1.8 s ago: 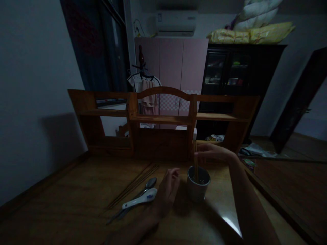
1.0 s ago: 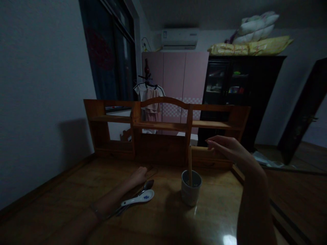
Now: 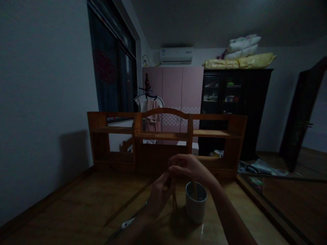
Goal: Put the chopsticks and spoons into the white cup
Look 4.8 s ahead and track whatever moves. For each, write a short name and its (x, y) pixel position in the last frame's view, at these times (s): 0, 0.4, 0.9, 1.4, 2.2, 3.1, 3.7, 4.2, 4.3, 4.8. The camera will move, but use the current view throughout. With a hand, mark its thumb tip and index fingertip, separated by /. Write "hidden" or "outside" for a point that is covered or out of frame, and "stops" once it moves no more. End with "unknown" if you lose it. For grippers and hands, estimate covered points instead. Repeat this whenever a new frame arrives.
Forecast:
light wooden chopstick pair: (174, 191) (172, 184) (172, 186) (173, 184) (173, 183) stops
left hand: (174, 181)/(176, 176) (176, 193)/(178, 190) (175, 195)/(179, 191) (176, 197)/(180, 191) (176, 196)/(179, 196) (175, 196)/(179, 195) (177, 199)/(179, 196) (176, 197)/(180, 195) (176, 198)/(179, 196) (177, 202)/(177, 199)
right hand: (172, 169)/(171, 165) (170, 169)/(171, 170) (171, 168)/(172, 170) (171, 168)/(173, 170) (171, 167)/(172, 168) (173, 167)/(172, 169) (174, 167)/(175, 169) stops

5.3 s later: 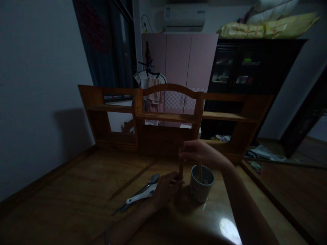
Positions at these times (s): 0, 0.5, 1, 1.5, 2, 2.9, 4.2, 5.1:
light wooden chopstick pair: (181, 167) (181, 171) (198, 167) (216, 163) (209, 166) (210, 164) (205, 174) (205, 174)
left hand: (183, 181)/(184, 180) (184, 184)/(187, 183) (172, 171)/(180, 173) (174, 171)/(181, 176) (181, 179)/(187, 169) unknown
right hand: (181, 155)/(181, 156) (182, 162)/(182, 162) unknown

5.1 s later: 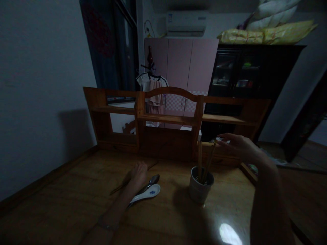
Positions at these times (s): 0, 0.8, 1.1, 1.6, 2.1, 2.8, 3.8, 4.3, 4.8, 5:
dark brown chopstick pair: (134, 178) (169, 167) (173, 167) (177, 164) (180, 166) stops
left hand: (144, 170)/(146, 169) (169, 170)/(176, 160) (172, 172)/(176, 160) (175, 173)/(179, 170) (180, 178)/(182, 176) stops
right hand: (219, 143)/(218, 139) (195, 168)/(187, 155) (184, 163)/(183, 161) (182, 152)/(183, 149) (182, 154)/(184, 150) (186, 154)/(186, 152) stops

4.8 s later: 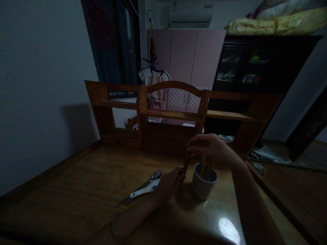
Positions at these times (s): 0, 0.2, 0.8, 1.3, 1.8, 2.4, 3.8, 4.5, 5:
dark brown chopstick pair: (187, 162) (186, 162) (186, 162) (186, 162) (186, 163) (186, 163) (186, 163) (185, 162) (195, 156)
right hand: (190, 150)/(189, 148) (190, 150)/(189, 148) (190, 151)/(187, 147) (190, 150)/(187, 148) (189, 151)/(186, 148) (189, 151)/(188, 149) (188, 151)/(185, 148) (187, 150)/(186, 150) (211, 139)/(207, 139)

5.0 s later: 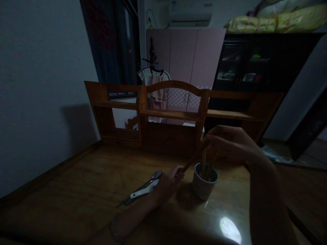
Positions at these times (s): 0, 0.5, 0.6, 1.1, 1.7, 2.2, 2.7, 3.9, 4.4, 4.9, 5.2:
dark brown chopstick pair: (195, 157) (238, 150) (235, 157) (224, 162) (222, 165) (223, 166) (225, 166) (232, 167) stops
left hand: (182, 173)/(185, 172) (181, 172)/(186, 176) (181, 172)/(185, 176) (182, 172)/(186, 177) (182, 172)/(186, 178) (181, 171)/(184, 177) (181, 171)/(185, 177) (182, 172)/(185, 179) (182, 173)/(184, 178) (171, 165)/(171, 161) (160, 175)/(159, 171)
right hand: (211, 139)/(207, 139) (266, 136)/(259, 136) (259, 139)/(252, 139) (228, 148)/(224, 150) (229, 154)/(223, 154) (228, 154)/(223, 156) (230, 157)/(227, 158) (227, 142)/(218, 140) (227, 143)/(217, 138) (256, 123)/(251, 120) (270, 117)/(261, 119)

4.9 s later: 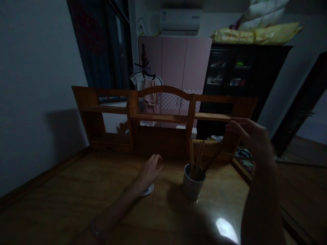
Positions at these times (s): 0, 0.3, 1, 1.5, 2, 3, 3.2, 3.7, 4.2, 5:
small metal spoon: (136, 189) (138, 189) (140, 162) (173, 174) (197, 152) (187, 166) (187, 168) stops
left hand: (162, 168)/(162, 163) (151, 178)/(151, 174) (147, 156)/(148, 156) (176, 162)/(181, 148) (172, 177)/(175, 165) (168, 171)/(170, 168) (168, 171)/(171, 168) (168, 171)/(171, 169) (166, 171)/(169, 169) (153, 175)/(152, 171)
right hand: (233, 124)/(230, 122) (241, 119)/(236, 121) (224, 129)/(219, 130) (179, 159)/(177, 162) (213, 139)/(208, 136) (190, 154)/(185, 156) (190, 159)/(184, 161) (192, 162)/(185, 166) (190, 162)/(182, 162) (202, 145)/(197, 143)

